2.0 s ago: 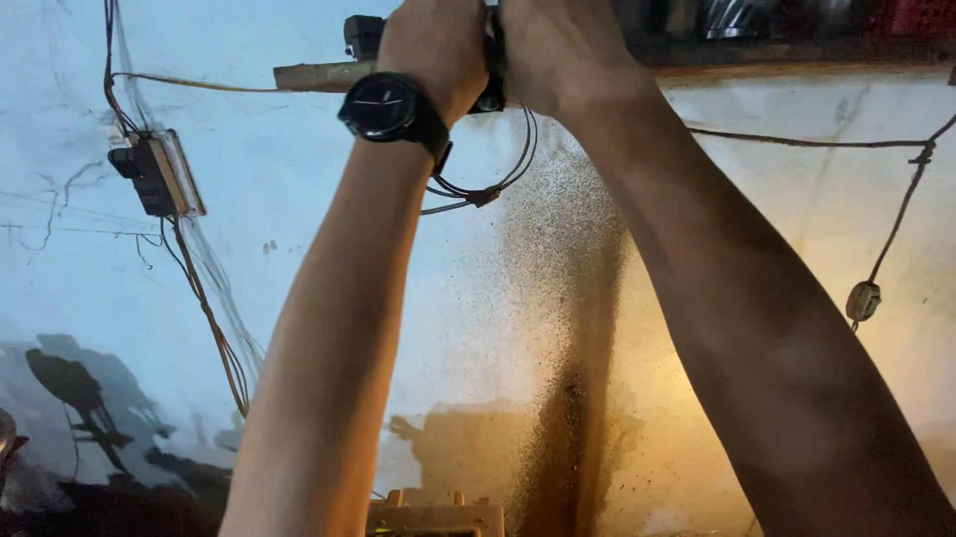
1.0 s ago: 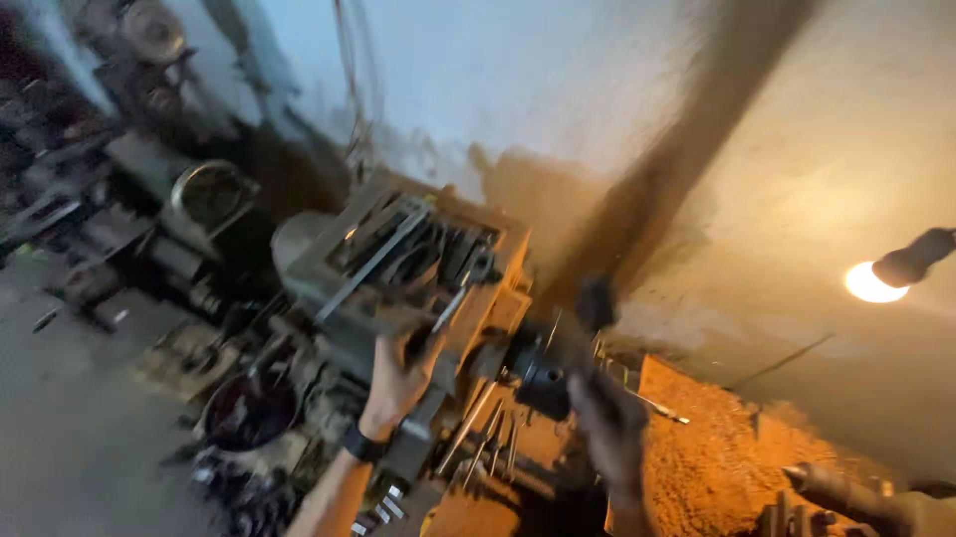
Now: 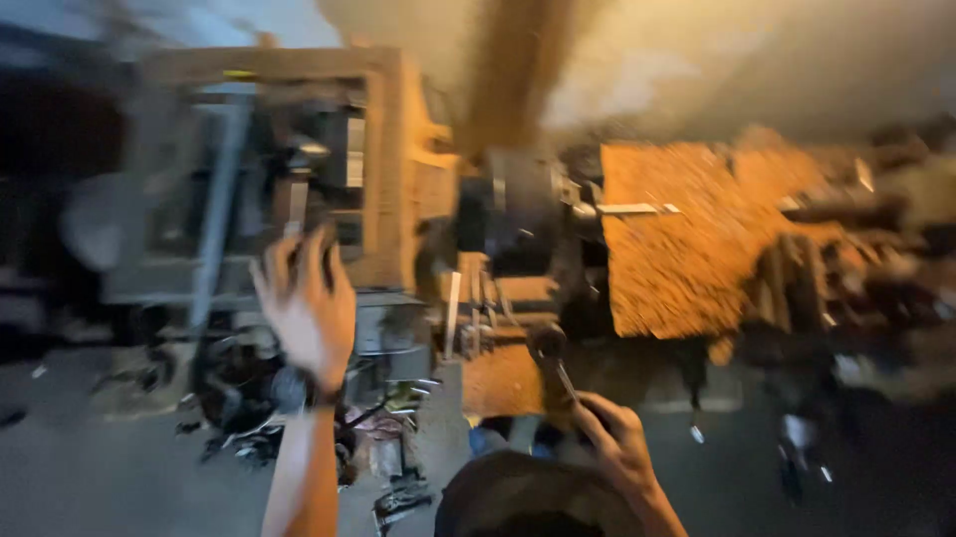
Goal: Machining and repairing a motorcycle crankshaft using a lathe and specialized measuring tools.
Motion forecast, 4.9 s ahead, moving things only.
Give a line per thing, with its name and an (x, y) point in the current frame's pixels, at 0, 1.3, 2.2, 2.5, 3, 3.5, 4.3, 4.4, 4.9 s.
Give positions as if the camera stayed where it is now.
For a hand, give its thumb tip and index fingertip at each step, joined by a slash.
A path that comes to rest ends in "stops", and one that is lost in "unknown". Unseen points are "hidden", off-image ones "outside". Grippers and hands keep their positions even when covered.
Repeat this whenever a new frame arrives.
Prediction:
round die holder with steel handle: (556, 362) (624, 229) (615, 220) (614, 223) (610, 223) (622, 225) (604, 208) (600, 207) (606, 226)
second die holder with steel handle: (300, 182) hidden hidden hidden hidden hidden (217, 224) stops
left hand: (338, 254)/(333, 248) (620, 253)/(625, 248) (617, 264)/(613, 262) (609, 265)/(610, 261) (598, 259)/(605, 253) (646, 241)/(650, 244) (572, 210)/(557, 188) (572, 210)/(549, 188) (556, 210)/(546, 204)
right hand: (577, 410)/(570, 398) (627, 236)/(628, 208) (619, 224)/(615, 196) (620, 224)/(617, 195) (622, 225)/(617, 196) (617, 216)/(604, 212) (610, 213)/(611, 237) (610, 214)/(611, 242) (606, 204)/(594, 200)

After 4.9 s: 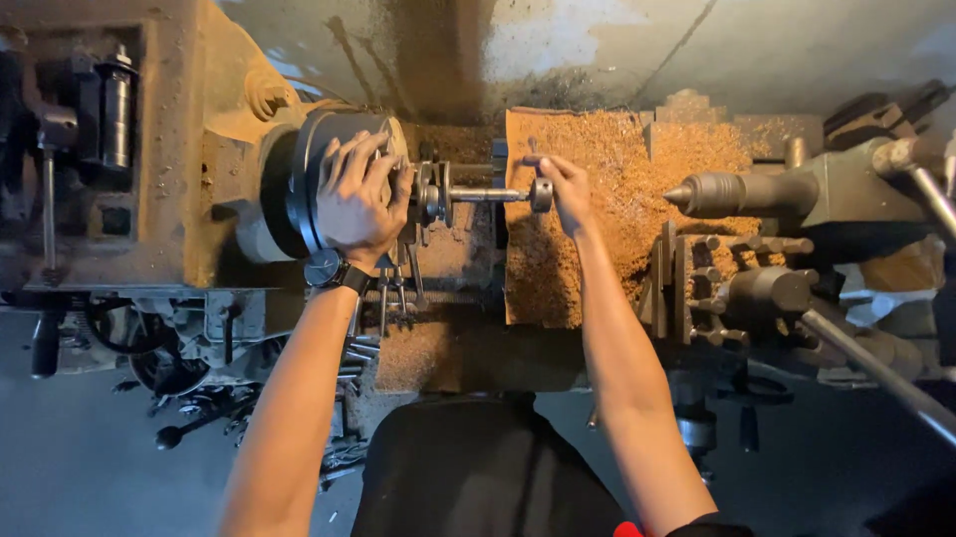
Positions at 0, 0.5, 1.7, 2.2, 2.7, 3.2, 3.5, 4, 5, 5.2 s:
round die holder with steel handle: (541, 191) (543, 195) (544, 191) (545, 168) (543, 190) (541, 150) (570, 200) (543, 193) (554, 192) (543, 195)
left hand: (408, 171)/(397, 161) (406, 162)/(397, 156) (403, 149)/(397, 146) (408, 142)/(403, 136) (405, 142)/(398, 138) (412, 142)/(403, 136) (408, 141)/(401, 136) (397, 141)/(391, 134) (418, 136)/(414, 129) (408, 139)/(400, 137)
right hand: (543, 163)/(530, 155) (543, 200)/(537, 183) (523, 228)/(533, 209) (545, 67)/(552, 66) (529, 207)/(524, 188) (588, 147)/(588, 128) (553, 130)/(555, 139) (558, 225)/(532, 248) (555, 147)/(538, 178) (560, 211)/(531, 232)

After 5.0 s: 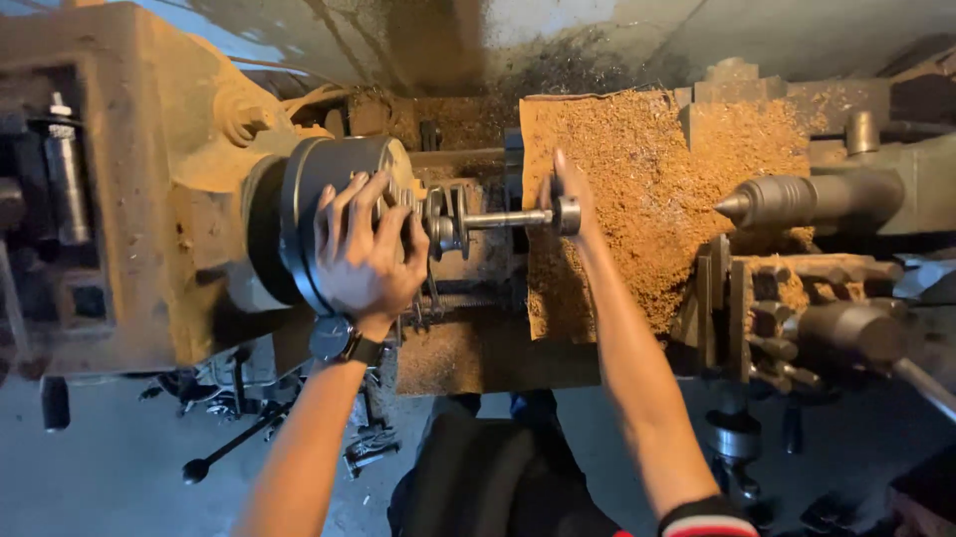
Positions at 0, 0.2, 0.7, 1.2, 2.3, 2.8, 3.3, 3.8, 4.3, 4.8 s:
round die holder with steel handle: (566, 212) (558, 235) (563, 202) (566, 208) (561, 213) (547, 239) (562, 201) (551, 232) (564, 223) (565, 224)
left hand: (413, 217)/(407, 209) (401, 225)/(392, 223) (413, 213)/(406, 205) (408, 216)/(403, 208) (403, 222)/(400, 213) (391, 231)/(383, 229) (404, 225)/(398, 217) (394, 224)/(388, 220) (409, 216)/(403, 209) (407, 210)/(401, 208)
right hand: (564, 163)/(547, 196) (580, 253)/(549, 275) (579, 82)/(579, 120) (564, 150)/(550, 178) (550, 108)/(536, 130) (596, 298)/(568, 274) (523, 37)/(522, 55) (553, 260)/(533, 278) (581, 336)/(561, 310) (551, 289)/(601, 241)

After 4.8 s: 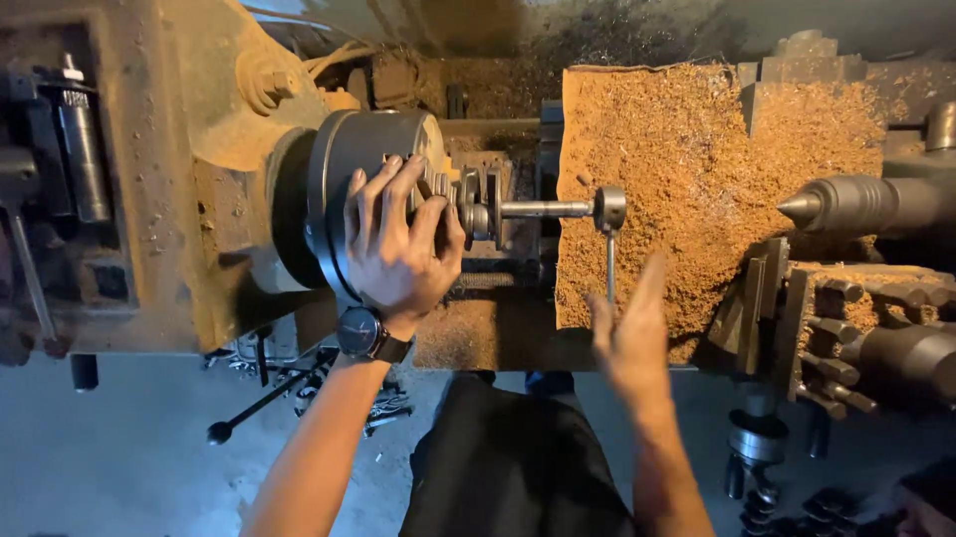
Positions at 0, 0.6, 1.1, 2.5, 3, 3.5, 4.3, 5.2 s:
round die holder with steel handle: (609, 228) (606, 173) (609, 224) (620, 226) (623, 239) (624, 250) (630, 209) (620, 225)
left hand: (444, 207)/(438, 203) (445, 195)/(438, 197) (474, 244)/(446, 220) (493, 246)/(453, 224) (482, 242)/(447, 230) (478, 245)/(450, 231) (481, 246)/(451, 238) (484, 251)/(452, 240)
right hand: (586, 296)/(647, 251) (643, 63)/(615, 96) (616, 276)/(613, 285) (681, 271)/(625, 269) (698, 278)/(637, 268) (717, 284)/(656, 264) (693, 185)/(652, 138) (640, 240)/(647, 198)

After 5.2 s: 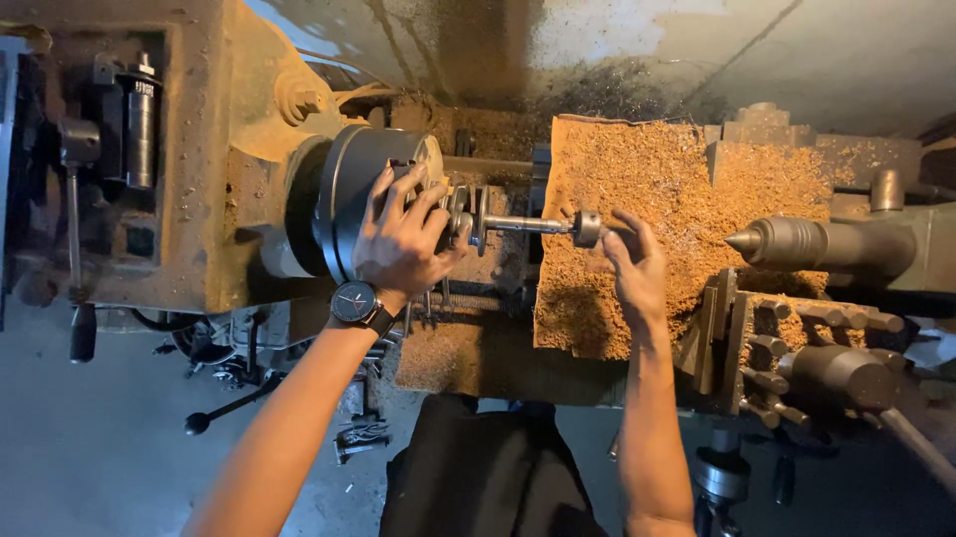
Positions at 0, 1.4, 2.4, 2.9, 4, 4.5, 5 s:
T-handle chuck key: hidden hidden hidden hidden (324, 500) (363, 469) (401, 263)
round lathe chuck: (379, 206) (379, 206) (379, 206) (379, 206) (379, 206) (379, 206) (433, 284)
left hand: (466, 228)/(441, 217) (114, 332)/outside unknown

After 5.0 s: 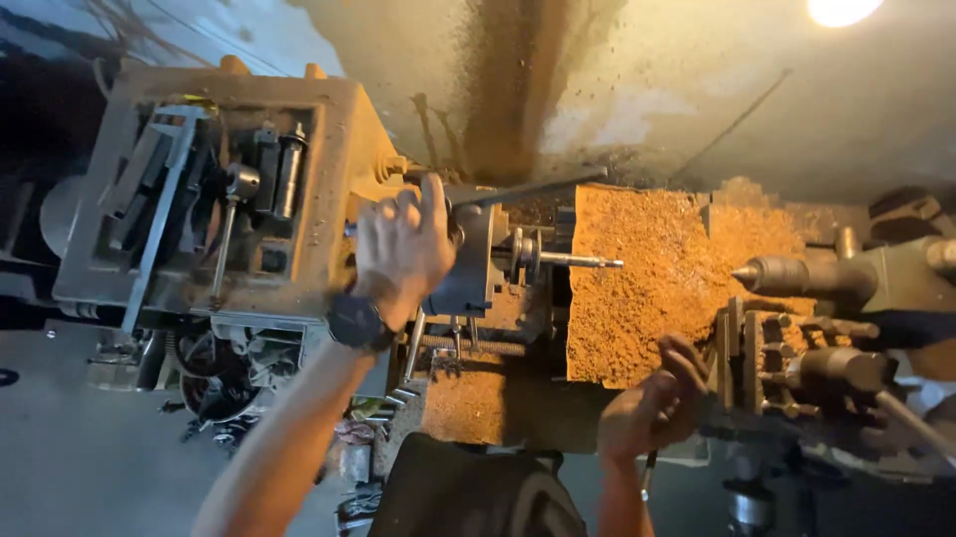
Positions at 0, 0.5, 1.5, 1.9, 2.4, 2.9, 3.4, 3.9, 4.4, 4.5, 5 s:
motorcycle crankshaft: (526, 257) (526, 257) (526, 257) (506, 262) (582, 267) (601, 489) (611, 466) (714, 392) (676, 326) (669, 321) (609, 299)
T-handle chuck key: (445, 213) (440, 214) (420, 234) (471, 274) (512, 320) (512, 320) (512, 320) (512, 320) (512, 320) (512, 320) (475, 333)
round lathe chuck: (459, 251) (518, 291) stops
left hand: (459, 218)/(426, 172) (438, 224)/(407, 190) (443, 234)/(382, 222) (434, 321)/(365, 282) (490, 463)/(487, 441) (630, 423)/(637, 390) (588, 414)/(633, 421) (691, 423)/(659, 374) (463, 453)/(443, 439) (447, 425)/(419, 408) (380, 408)/(371, 380)
right hand: (648, 345)/(644, 328) (631, 167)/(634, 141) (548, 287)/(551, 274) (509, 277)/(513, 276) (588, 282)/(576, 264) (637, 479)/(580, 423) (689, 517)/(678, 465) (728, 368)/(688, 339) (700, 302)/(676, 291) (692, 296)/(665, 285) (626, 272)/(606, 264)

